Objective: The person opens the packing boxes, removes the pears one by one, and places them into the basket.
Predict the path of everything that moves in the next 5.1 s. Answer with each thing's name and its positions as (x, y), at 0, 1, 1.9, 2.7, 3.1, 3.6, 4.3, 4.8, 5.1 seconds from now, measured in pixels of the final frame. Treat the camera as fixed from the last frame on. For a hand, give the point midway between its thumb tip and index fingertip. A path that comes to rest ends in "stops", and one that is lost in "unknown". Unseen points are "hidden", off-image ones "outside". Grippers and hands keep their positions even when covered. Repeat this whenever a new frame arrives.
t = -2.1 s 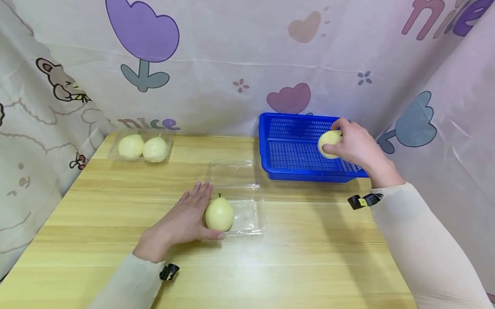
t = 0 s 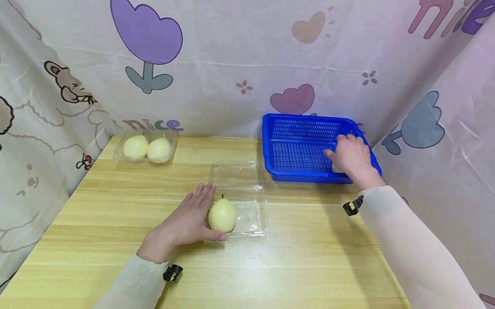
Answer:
pale yellow pear: (222, 215) (222, 215) (229, 206) (272, 165) (292, 151) (320, 134) (336, 133) (337, 137) (338, 139)
right hand: (330, 145) (226, 201) (223, 209) (267, 167) (288, 151) (317, 134) (333, 129) (335, 135) (336, 137)

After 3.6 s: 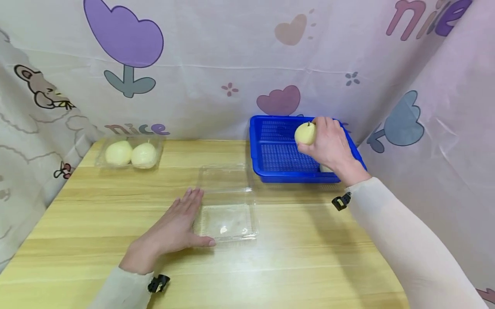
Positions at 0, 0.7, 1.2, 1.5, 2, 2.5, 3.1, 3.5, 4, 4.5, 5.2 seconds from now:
pale yellow pear: (306, 135) (322, 133) (324, 137) (324, 139) (323, 143) (322, 148) (321, 149) (322, 150) (322, 150) (321, 150) hidden
right hand: (303, 134) (319, 129) (322, 135) (322, 137) (321, 141) (320, 145) (322, 144) (322, 144) (323, 143) (318, 138) (296, 138)

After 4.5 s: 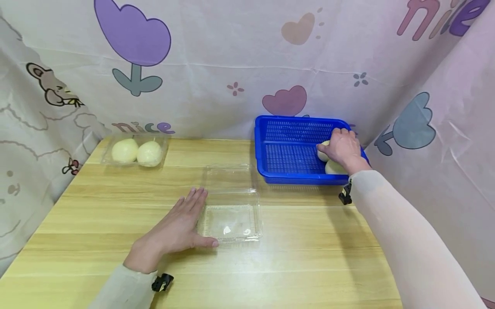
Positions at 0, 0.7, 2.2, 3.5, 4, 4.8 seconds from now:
clear plastic clamshell box: (230, 204) (230, 204) (229, 206) (267, 236) (293, 232) (330, 232)
right hand: (324, 139) (301, 139) (235, 204) (277, 234) (306, 231) (348, 224)

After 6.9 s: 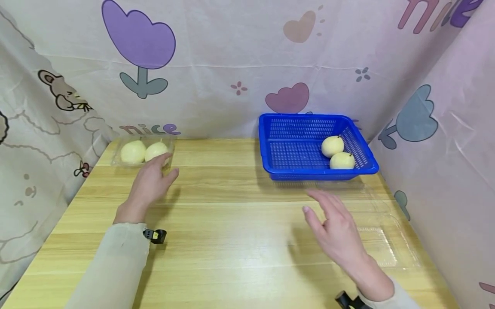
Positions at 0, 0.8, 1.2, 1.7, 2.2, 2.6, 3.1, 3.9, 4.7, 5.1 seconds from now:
clear plastic box of two pears: (145, 152) (145, 152) (144, 152) (146, 153) (155, 156) (171, 164) (199, 176) (224, 193) (234, 203) (234, 204)
left hand: (167, 160) (156, 147) (157, 148) (161, 153) (170, 160) (186, 170) (216, 190) (243, 214) (215, 218) (202, 212)
right hand: (303, 201) (243, 187) (233, 188) (231, 194) (229, 193) (229, 192) (231, 189) (246, 188) (257, 197) (258, 199)

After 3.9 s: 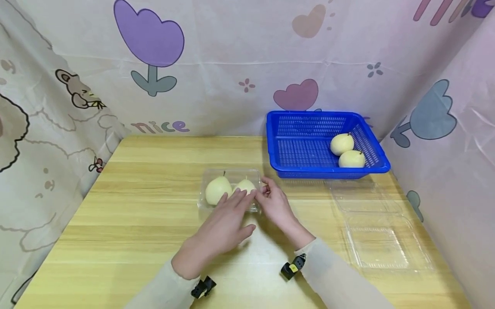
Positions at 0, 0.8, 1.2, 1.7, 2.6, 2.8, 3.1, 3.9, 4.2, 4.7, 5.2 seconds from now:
clear plastic box of two pears: (230, 190) (241, 200) (241, 201) (239, 201) (236, 202) (235, 202) (234, 202) stops
left hand: (249, 211) (222, 214) (209, 208) (211, 220) (239, 231) (241, 231) (242, 229) stops
right hand: (253, 185) (264, 195) (264, 196) (264, 195) (259, 197) (258, 197) (257, 198) (256, 196) (260, 199) (256, 199) (256, 200)

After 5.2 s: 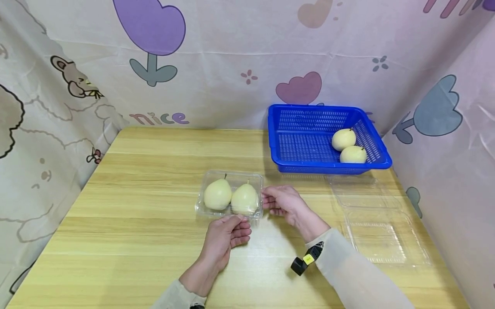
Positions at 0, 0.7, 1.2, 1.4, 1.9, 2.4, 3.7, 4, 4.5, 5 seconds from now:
right hand: (256, 195) (255, 195) (255, 195) (255, 195) (255, 202) (255, 194) (253, 196) (253, 203) (255, 200) (254, 205)

